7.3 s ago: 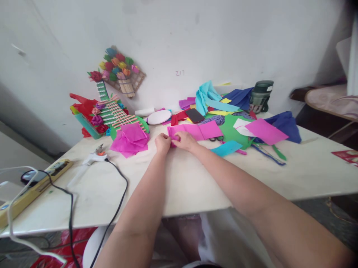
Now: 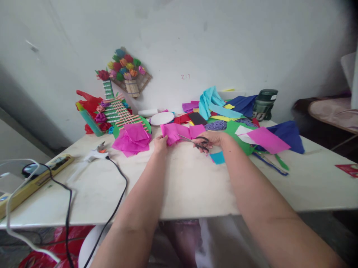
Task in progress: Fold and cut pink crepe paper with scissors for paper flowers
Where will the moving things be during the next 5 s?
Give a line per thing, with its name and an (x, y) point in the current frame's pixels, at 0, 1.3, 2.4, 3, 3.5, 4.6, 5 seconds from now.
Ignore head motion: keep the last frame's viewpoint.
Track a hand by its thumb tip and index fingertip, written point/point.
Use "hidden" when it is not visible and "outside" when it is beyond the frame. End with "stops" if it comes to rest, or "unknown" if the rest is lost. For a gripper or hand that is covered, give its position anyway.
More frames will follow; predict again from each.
black-handled scissors: (197, 142) (187, 140) stops
right hand: (191, 141)/(195, 148) (182, 138)/(184, 145) (181, 139)/(183, 145) stops

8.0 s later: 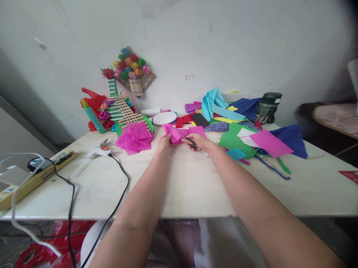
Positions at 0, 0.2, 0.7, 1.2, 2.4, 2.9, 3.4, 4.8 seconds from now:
right hand: (181, 140)/(188, 144) (182, 139)/(188, 144) (182, 138)/(188, 143) (181, 139)/(188, 141) (182, 139)/(182, 134) (182, 139)/(186, 143) (182, 139)/(187, 142) (183, 137)/(184, 137)

